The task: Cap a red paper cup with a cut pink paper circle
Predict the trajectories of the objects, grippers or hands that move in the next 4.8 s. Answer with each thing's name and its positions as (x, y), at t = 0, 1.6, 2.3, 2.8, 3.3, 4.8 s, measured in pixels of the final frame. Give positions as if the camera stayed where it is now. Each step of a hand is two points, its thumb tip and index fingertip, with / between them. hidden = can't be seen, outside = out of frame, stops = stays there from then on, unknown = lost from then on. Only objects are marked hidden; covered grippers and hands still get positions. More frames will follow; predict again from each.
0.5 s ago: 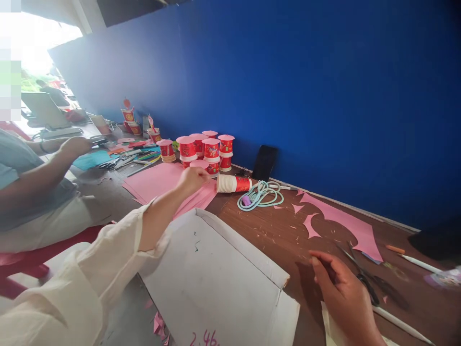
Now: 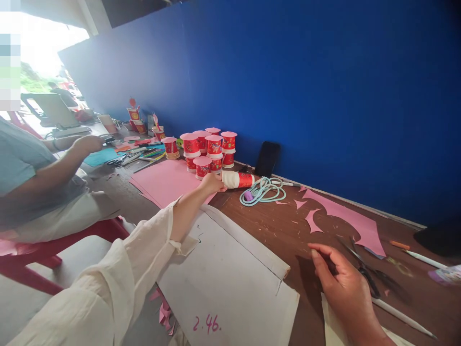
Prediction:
stack of nested red paper cups: (238, 180) (231, 170) (232, 171) (230, 169) stops
red paper cup with white rim: hidden hidden (222, 178) (222, 178) (282, 199) (308, 197)
left hand: (226, 187)/(226, 185) (226, 179)/(226, 178) (230, 183)/(229, 184) (226, 189)/(223, 187) (281, 211)/(276, 212) (303, 214)/(303, 210)
right hand: (313, 253)/(309, 248) (310, 252)/(306, 248) (306, 255)/(301, 250) (307, 256)/(301, 252) (321, 244)/(315, 239) (304, 263)/(293, 251)

